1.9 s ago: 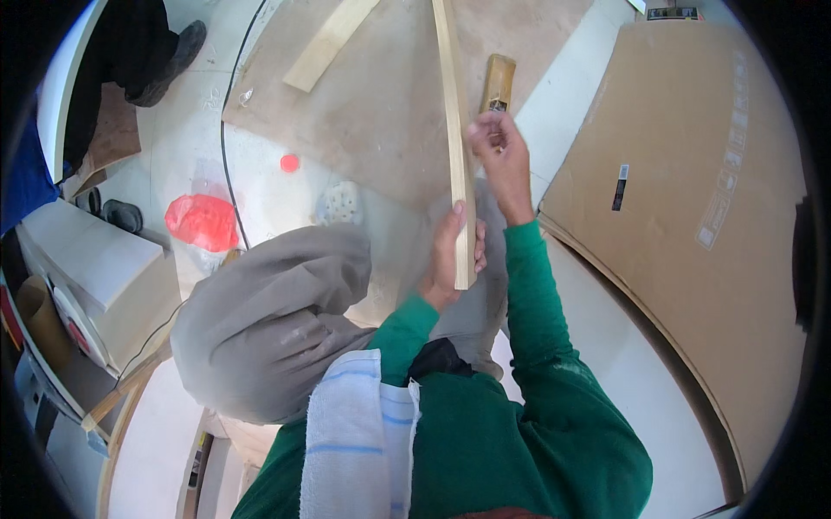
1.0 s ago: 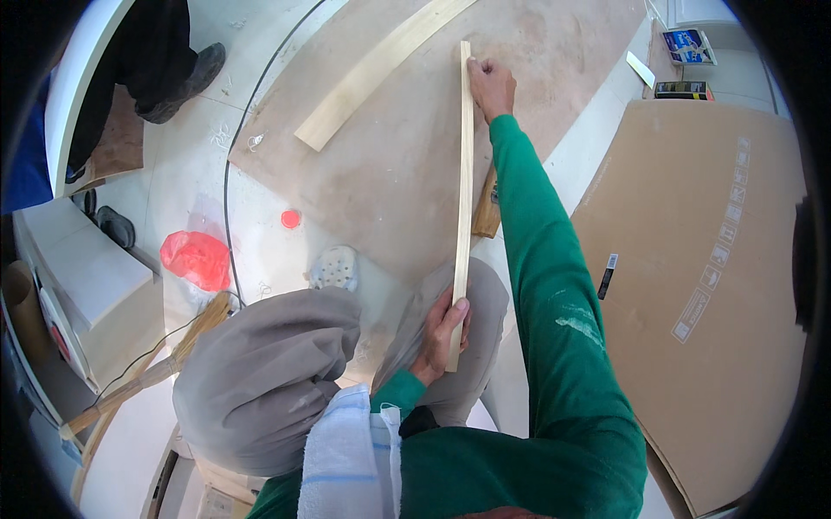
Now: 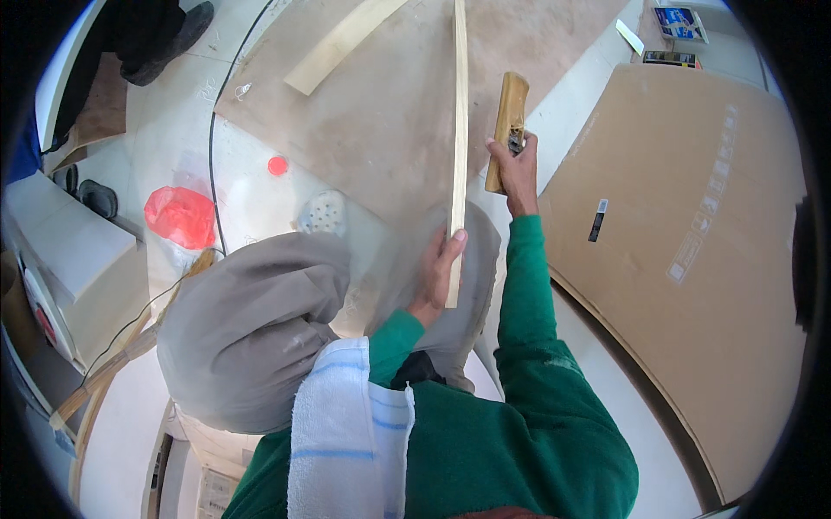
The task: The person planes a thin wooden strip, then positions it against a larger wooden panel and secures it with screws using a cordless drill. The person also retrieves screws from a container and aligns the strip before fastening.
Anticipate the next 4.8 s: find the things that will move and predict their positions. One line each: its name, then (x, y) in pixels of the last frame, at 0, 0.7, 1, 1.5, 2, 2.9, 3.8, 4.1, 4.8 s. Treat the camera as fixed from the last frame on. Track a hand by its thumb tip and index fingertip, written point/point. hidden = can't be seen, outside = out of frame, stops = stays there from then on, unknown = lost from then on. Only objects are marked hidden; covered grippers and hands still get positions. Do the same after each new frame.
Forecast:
wooden hand plane: (508, 132) (475, 89) (474, 34) outside (493, 130) (476, 30) (506, 61) (506, 85) (501, 82)
right hand: (490, 140)/(514, 133) (453, 104)/(493, 67) (454, 47)/(490, 19) outside (476, 143)/(514, 109) (458, 35)/(489, 12) (489, 60)/(519, 57) (473, 113)/(483, 111) (485, 78)/(506, 84)

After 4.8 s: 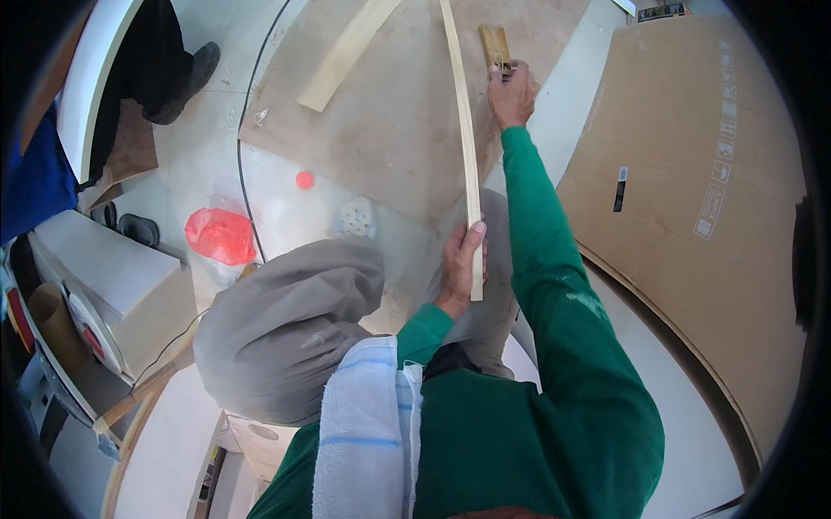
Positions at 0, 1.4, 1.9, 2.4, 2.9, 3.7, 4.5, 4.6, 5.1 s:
long pale wooden strip: (469, 143) (476, 149) (475, 161) (476, 147) (476, 159) (473, 138) (466, 138) (467, 144) (471, 136)
wooden hand plane: (500, 67) (471, 63) (489, 166) (472, 56) (486, 153) (474, 26) (492, 113) stops
left hand: (478, 222)/(485, 218) (461, 216)/(482, 230) (462, 215)/(483, 223) (460, 216)/(479, 226) (461, 216)/(482, 224) (460, 218)/(483, 218) (480, 220)/(484, 219) (481, 221)/(484, 219) (485, 226)/(479, 210)
right hand: (485, 67)/(508, 68) (456, 72)/(483, 45) (475, 179)/(508, 130) (455, 64)/(479, 32) (473, 162)/(503, 114) (458, 31)/(482, 15) (463, 141)/(478, 144) (463, 124)/(478, 135) (459, 43)/(465, 60)

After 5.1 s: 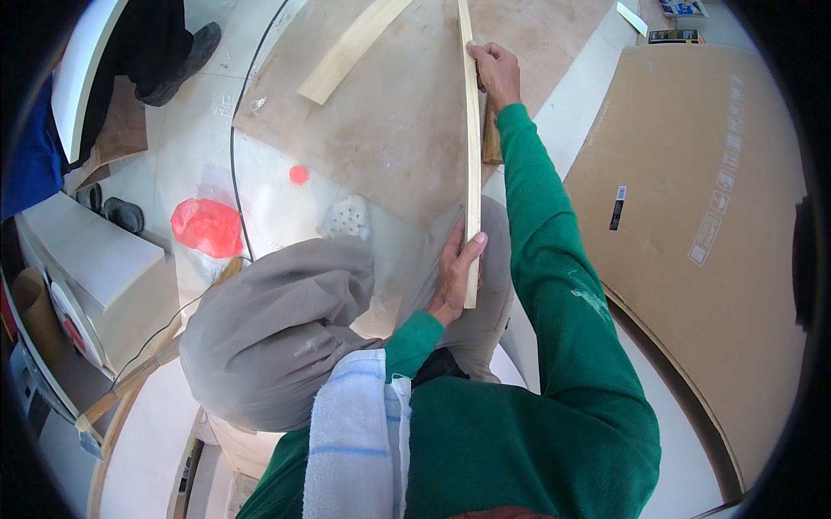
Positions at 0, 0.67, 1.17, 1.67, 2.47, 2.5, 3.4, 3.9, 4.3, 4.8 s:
long pale wooden strip: (474, 143) (473, 140) (474, 144) (474, 165) (471, 191) (470, 192) (464, 180) (463, 174) (476, 158) (445, 93)
wooden hand plane: (491, 136) (491, 136) (491, 136) (491, 136) (491, 136) (491, 136) (491, 136) (491, 136) (491, 136) (510, 134)
left hand: (482, 236)/(475, 218) (481, 241)/(472, 221) (481, 244)/(473, 226) (460, 221)/(479, 249) (452, 217)/(480, 229) (451, 217)/(479, 230) (447, 206)/(480, 224) (449, 204)/(478, 225) (496, 231)/(468, 196) (436, 161)/(414, 146)
right hand: (471, 47)/(474, 65) (467, 25)/(471, 41) (465, 4)/(471, 20) (473, 116)/(477, 125) (477, 228)/(480, 227) (476, 219)/(480, 219) (467, 243)/(471, 245) (469, 179)/(477, 194) (494, 131)/(525, 126) (512, 143)/(536, 137)

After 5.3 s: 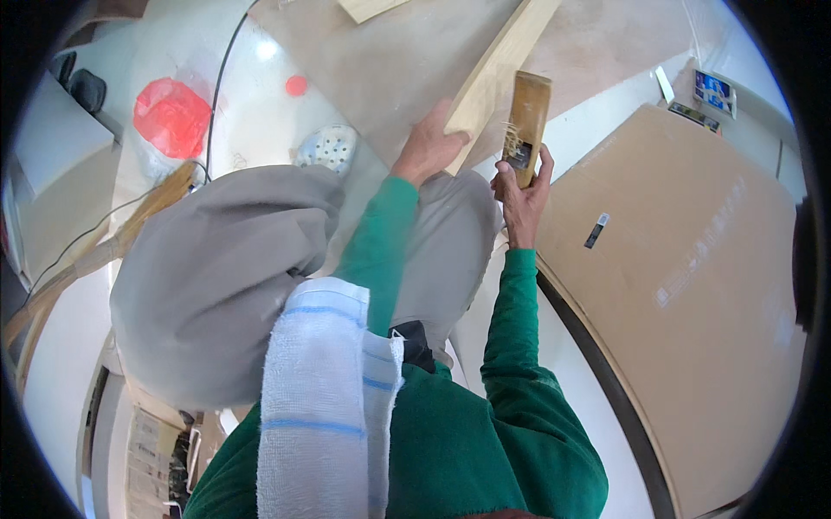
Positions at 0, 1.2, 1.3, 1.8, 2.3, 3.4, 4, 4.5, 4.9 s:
long pale wooden strip: (497, 71) (508, 185) (507, 177) (508, 192) (502, 195) (504, 183) (510, 184) (500, 175) (499, 166)
wooden hand plane: (523, 136) (551, 266) (501, 253) (522, 255) (532, 231) (572, 158) (535, 114) (527, 128) (527, 128)
left hand: (465, 141)/(451, 109) (457, 291)/(474, 231) (456, 291)/(472, 230) (465, 291)/(470, 228) (456, 295)/(463, 233) (454, 299)/(457, 239) (464, 292)/(454, 244) (453, 293)/(445, 245) (451, 296)/(440, 253)
right hand: (497, 162)/(529, 144) (491, 280)/(547, 247) (473, 275)/(533, 237) (486, 265)/(543, 235) (502, 236)/(541, 206) (541, 155)/(573, 138) (519, 123)/(534, 120) (535, 109)/(529, 116) (549, 68)/(544, 79)

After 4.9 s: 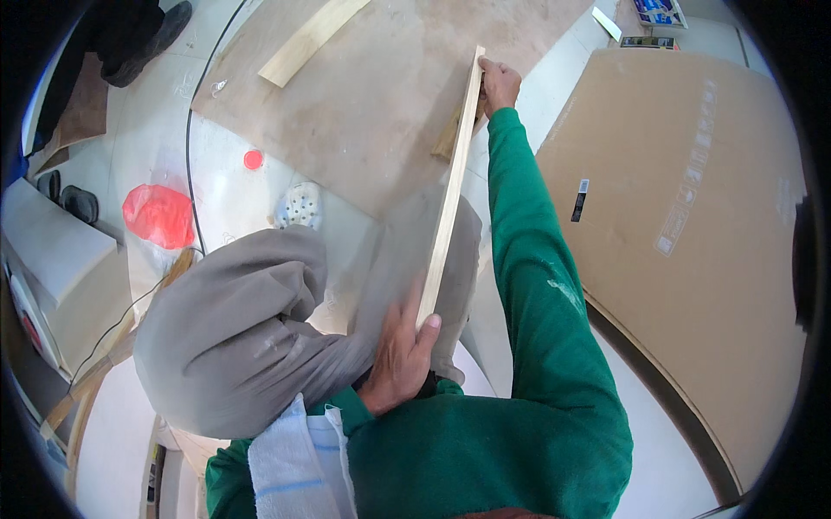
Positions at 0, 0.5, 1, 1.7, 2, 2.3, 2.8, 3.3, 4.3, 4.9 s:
long pale wooden strip: (456, 175) (456, 174) (458, 176) (458, 176) (456, 178) (455, 184) (458, 174) (458, 170) (472, 213) (498, 272)
wooden hand plane: (449, 135) (449, 135) (449, 135) (497, 113) (511, 103) (500, 94) (498, 56) (508, 47) (460, 126) (494, 194)
left hand: (433, 317)/(416, 278) (433, 318)/(416, 276) (437, 321)/(415, 276) (434, 307)/(411, 271) (436, 307)/(411, 270) (436, 308)/(411, 271) (435, 309)/(414, 273) (431, 307)/(412, 272) (448, 322)/(427, 249) (456, 309)/(441, 286)
right hand: (481, 58)/(482, 71) (483, 57)/(483, 64) (500, 83)/(519, 90) (473, 107)/(486, 114) (482, 95)/(510, 95) (473, 94)/(507, 81) (477, 55)/(508, 48) (490, 34)/(511, 38) (446, 115)/(472, 117) (506, 212)/(524, 179)

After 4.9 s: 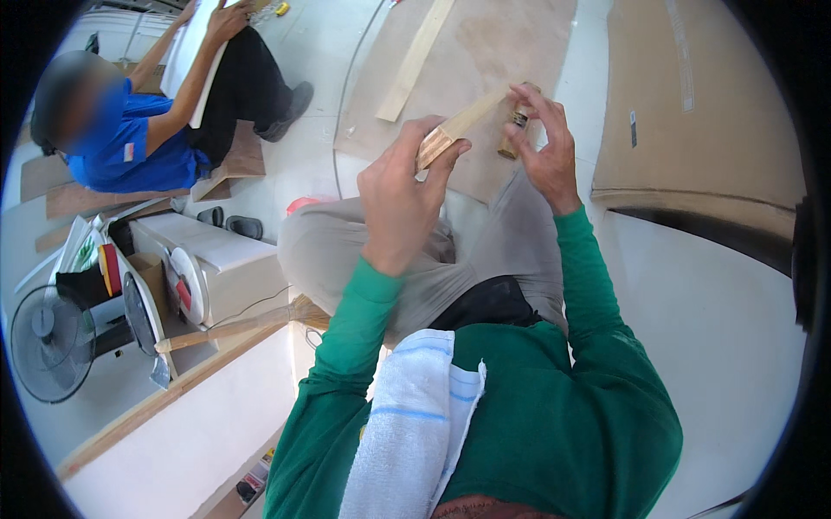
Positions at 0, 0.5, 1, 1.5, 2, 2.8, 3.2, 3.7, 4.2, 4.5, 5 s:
long pale wooden strip: (470, 114) (421, 118) (401, 144) (387, 128) (364, 116) (387, 132) (394, 141) (407, 144) (412, 148) (439, 147) (420, 150)
left hand: (461, 146)/(439, 126) (427, 116)/(396, 93) (375, 140)/(344, 129) (340, 115)/(304, 111) (324, 121)/(292, 91) (349, 140)/(327, 106) (373, 147)/(344, 107) (376, 155)/(328, 109) (377, 164)/(319, 127) (389, 166)/(337, 125) (394, 163)/(342, 125)
right hand: (511, 116)/(514, 94) (430, 108)/(417, 87) (409, 134)/(400, 119) (506, 127)/(533, 111) (523, 124)/(529, 122) (434, 120)/(430, 108) (423, 126)/(428, 127) (416, 161)/(414, 115) (427, 165)/(426, 121) (414, 196)/(414, 147) (424, 180)/(424, 139)

